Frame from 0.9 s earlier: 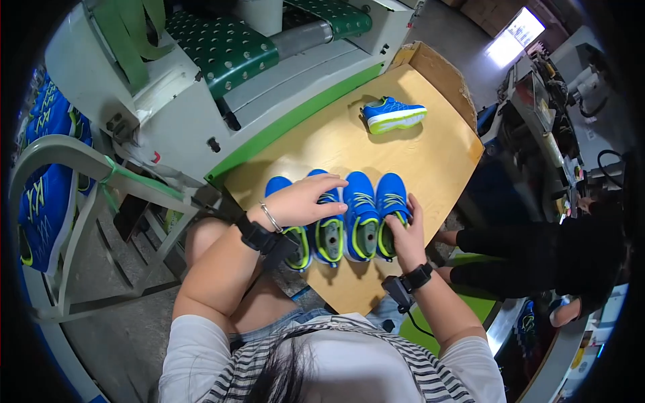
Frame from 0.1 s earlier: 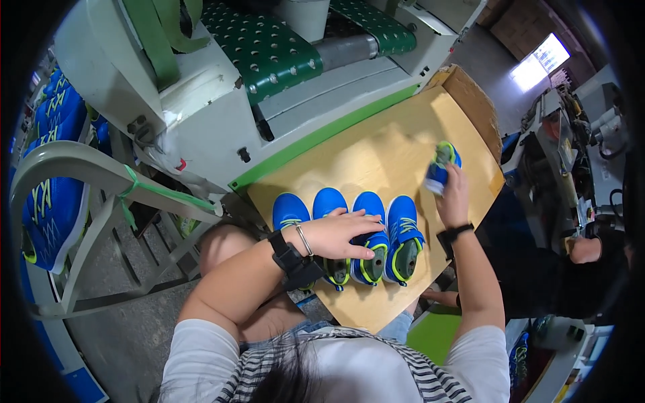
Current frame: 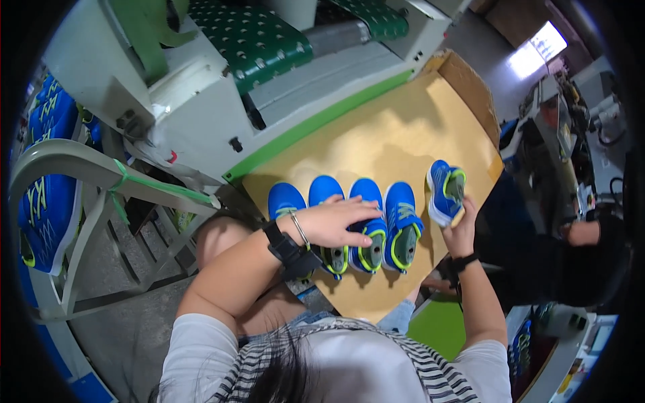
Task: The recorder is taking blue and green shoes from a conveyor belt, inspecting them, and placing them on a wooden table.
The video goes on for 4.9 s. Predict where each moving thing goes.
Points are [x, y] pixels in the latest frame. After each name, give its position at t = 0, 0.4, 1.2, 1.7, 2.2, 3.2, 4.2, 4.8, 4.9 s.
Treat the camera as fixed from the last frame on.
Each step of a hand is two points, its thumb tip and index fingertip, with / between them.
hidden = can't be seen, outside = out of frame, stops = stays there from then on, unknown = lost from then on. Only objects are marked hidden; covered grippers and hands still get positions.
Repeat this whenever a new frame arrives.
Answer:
blue and green sneaker: [444, 192] [439, 240] [436, 240] [427, 251] [427, 251] outside outside stops
blue and green sneaker: hidden hidden [429, 125] [393, 131] [356, 143] [214, 22] stops
blue and green sneaker: hidden hidden hidden hidden hidden hidden [398, 117] [379, 123] [383, 138]
left hand: [368, 246]/[378, 213] [365, 241]/[375, 210] [367, 235]/[378, 202] [352, 163]/[356, 154] [334, 149]/[385, 158] [319, 118]/[337, 113] [316, 127]/[321, 118] [296, 107]/[389, 149] [301, 115]/[386, 162]
right hand: [442, 217]/[458, 197] [433, 248]/[455, 231] [423, 244]/[444, 227] [385, 140]/[410, 111] [412, 190]/[417, 153] [397, 14]/outside [408, 143]/[423, 126] [420, 153]/[437, 115] [427, 158]/[444, 129]

